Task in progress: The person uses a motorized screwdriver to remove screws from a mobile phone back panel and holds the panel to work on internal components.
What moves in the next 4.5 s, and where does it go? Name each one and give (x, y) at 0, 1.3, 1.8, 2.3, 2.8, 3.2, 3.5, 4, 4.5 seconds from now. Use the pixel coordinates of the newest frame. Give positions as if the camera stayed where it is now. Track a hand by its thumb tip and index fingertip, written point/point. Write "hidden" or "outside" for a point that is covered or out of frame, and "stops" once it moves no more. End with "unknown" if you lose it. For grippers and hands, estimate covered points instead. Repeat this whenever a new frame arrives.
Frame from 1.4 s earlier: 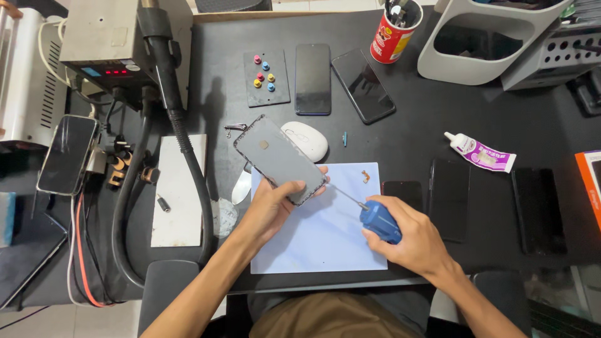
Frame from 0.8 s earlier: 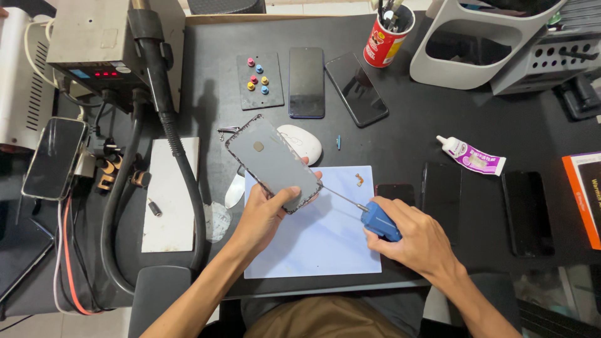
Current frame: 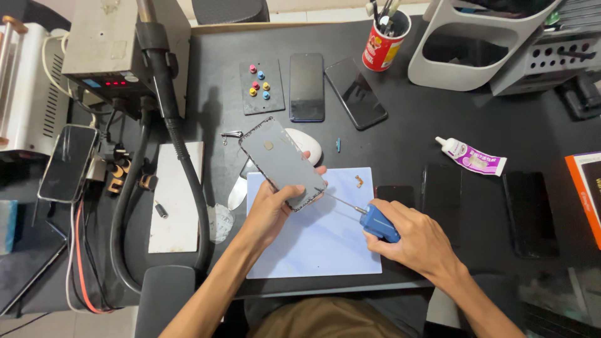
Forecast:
gray phone back panel: (282, 163) (293, 177) (289, 175) (277, 179) (275, 182) stops
blue motorized screwdriver: (379, 223) (383, 249) (383, 245) (380, 244) (382, 244) (382, 247) (382, 251) (378, 249) (377, 253)
left hand: (300, 190)/(306, 157) (279, 171)/(327, 157) (277, 168)/(322, 153) (271, 178)/(303, 152) (272, 182)/(303, 156) (273, 181)/(303, 155) (269, 181)/(301, 154) (259, 179)/(300, 153) (259, 179)/(301, 153)
right hand: (369, 237)/(374, 205) (375, 261)/(374, 228) (372, 258)/(374, 225) (371, 256)/(373, 225) (372, 257)/(375, 224) (374, 259)/(376, 226) (374, 262)/(374, 228) (369, 259)/(371, 228) (367, 264)/(368, 236)

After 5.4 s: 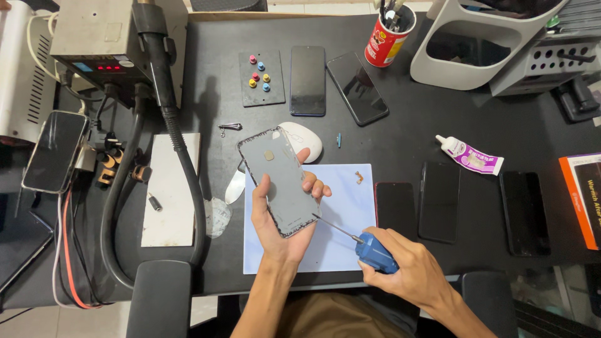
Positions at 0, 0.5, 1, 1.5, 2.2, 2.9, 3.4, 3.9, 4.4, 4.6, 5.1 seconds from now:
gray phone back panel: (279, 181) (281, 181) (282, 181) (285, 179) (280, 178) (281, 176) (289, 178) (294, 177) stops
left hand: (262, 176)/(306, 152) (264, 174)/(308, 152) (267, 175)/(310, 152) (270, 175)/(313, 151) (265, 174)/(307, 149) (267, 172)/(307, 147) (275, 172)/(316, 150) (278, 170)/(320, 150) (283, 170)/(324, 149) stops

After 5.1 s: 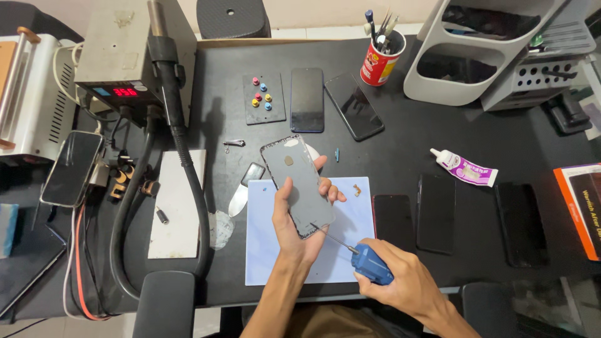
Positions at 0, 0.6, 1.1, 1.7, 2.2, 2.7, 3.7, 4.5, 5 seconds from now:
gray phone back panel: (297, 186) (297, 185) (297, 184) (299, 182) (301, 182) (300, 180) (297, 180) (294, 181) (284, 180)
blue motorized screwdriver: (371, 264) (371, 262) (370, 263) (369, 264) (366, 266) (368, 264) (368, 267) (361, 276) (355, 284)
left hand: (286, 179)/(323, 160) (285, 179)/(322, 158) (286, 178)/(323, 157) (288, 174)/(324, 156) (290, 174)/(326, 155) (288, 175)/(324, 153) (286, 175)/(321, 153) (287, 178)/(316, 152) (279, 181)/(301, 149)
right hand: (360, 277)/(362, 246) (360, 273)/(362, 244) (359, 275)/(361, 245) (356, 277)/(357, 245) (354, 281)/(354, 250) (358, 275)/(359, 247) (356, 279)/(355, 248) (348, 290)/(347, 265) (346, 297)/(341, 278)

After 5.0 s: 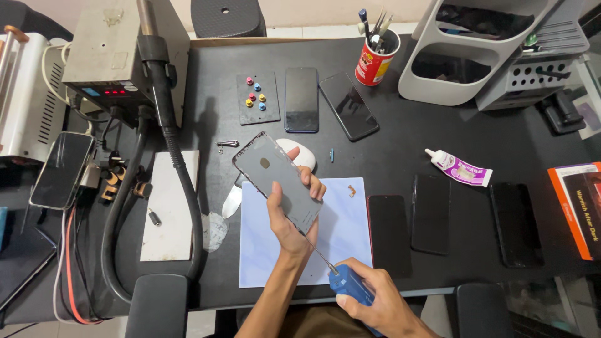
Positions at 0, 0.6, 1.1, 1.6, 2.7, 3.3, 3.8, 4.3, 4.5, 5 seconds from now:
gray phone back panel: (278, 183) (277, 184) (286, 184) (278, 185) (283, 194) (290, 198) (300, 200) stops
blue motorized screwdriver: (350, 286) (349, 287) (358, 275) (350, 284) (351, 285) (351, 284) (357, 275) (354, 281) stops
left hand: (274, 184)/(295, 151) (276, 187)/(294, 152) (261, 184)/(308, 157) (251, 183)/(298, 155) (261, 188)/(294, 163) (276, 194)/(300, 168) (266, 194)/(308, 158) (255, 192)/(305, 164) stops
right hand: (341, 300)/(336, 281) (339, 299)/(333, 283) (346, 287)/(344, 264) (338, 296)/(336, 274) (338, 298)/(337, 276) (339, 297)/(337, 274) (345, 286)/(344, 260) (340, 294)/(339, 267) stops

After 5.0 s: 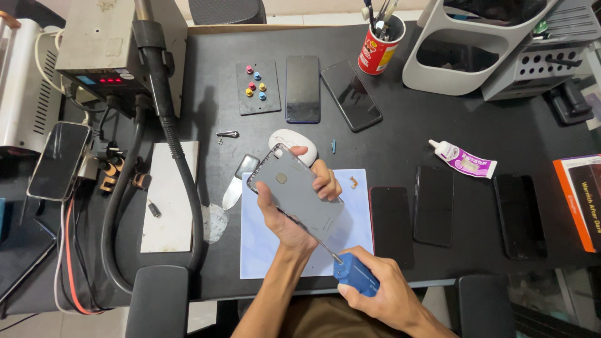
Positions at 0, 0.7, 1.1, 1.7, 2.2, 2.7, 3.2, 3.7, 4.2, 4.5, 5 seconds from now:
gray phone back panel: (295, 192) (298, 194) (305, 197) (306, 194) (326, 199) (342, 213) (325, 214) (321, 216) stops
blue motorized screwdriver: (356, 275) (354, 275) (354, 275) (356, 275) (361, 270) (385, 251) (383, 251) (384, 258) (375, 258) (372, 256) (399, 234)
left hand: (252, 186)/(303, 153) (257, 188)/(307, 155) (269, 190)/(315, 156) (270, 186)/(318, 154) (301, 192)/(337, 159) (337, 189)/(344, 175) (324, 203)/(305, 174) (346, 200)/(346, 203) (332, 196)/(330, 198) (327, 196)/(327, 198) (340, 220)/(342, 198)
right hand: (342, 287)/(341, 263) (341, 287)/(340, 263) (341, 288)/(341, 266) (342, 285)/(338, 269) (350, 279)/(343, 262) (379, 253)/(368, 218) (370, 256)/(362, 235) (374, 259)/(361, 243) (364, 267)/(358, 246) (358, 269)/(360, 247) (385, 249)/(386, 223)

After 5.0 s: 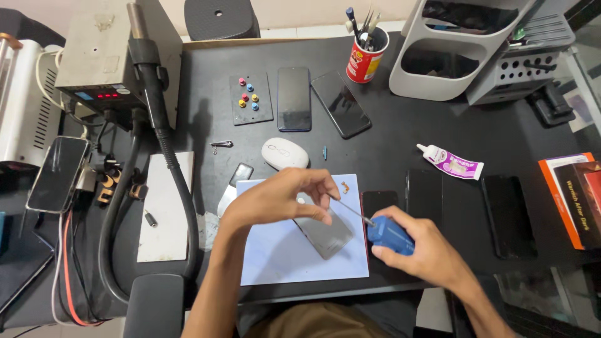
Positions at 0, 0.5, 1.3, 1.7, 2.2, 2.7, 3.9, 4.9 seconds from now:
blue motorized screwdriver: (390, 236) (389, 237) (432, 197) (392, 220) (384, 232) (381, 231) (404, 232) (454, 206)
left hand: (330, 222)/(332, 201) (330, 225)/(317, 217) (277, 233)/(266, 234) (315, 238)/(305, 209) (325, 236)/(315, 229) (321, 244)/(311, 240) (339, 285)/(329, 282) (350, 172)/(353, 168)
right hand: (376, 251)/(377, 226) (378, 258)/(372, 220) (416, 206)/(420, 171) (377, 236)/(381, 198) (371, 250)/(373, 211) (371, 249)/(376, 213) (390, 239)/(394, 217) (432, 215)/(457, 194)

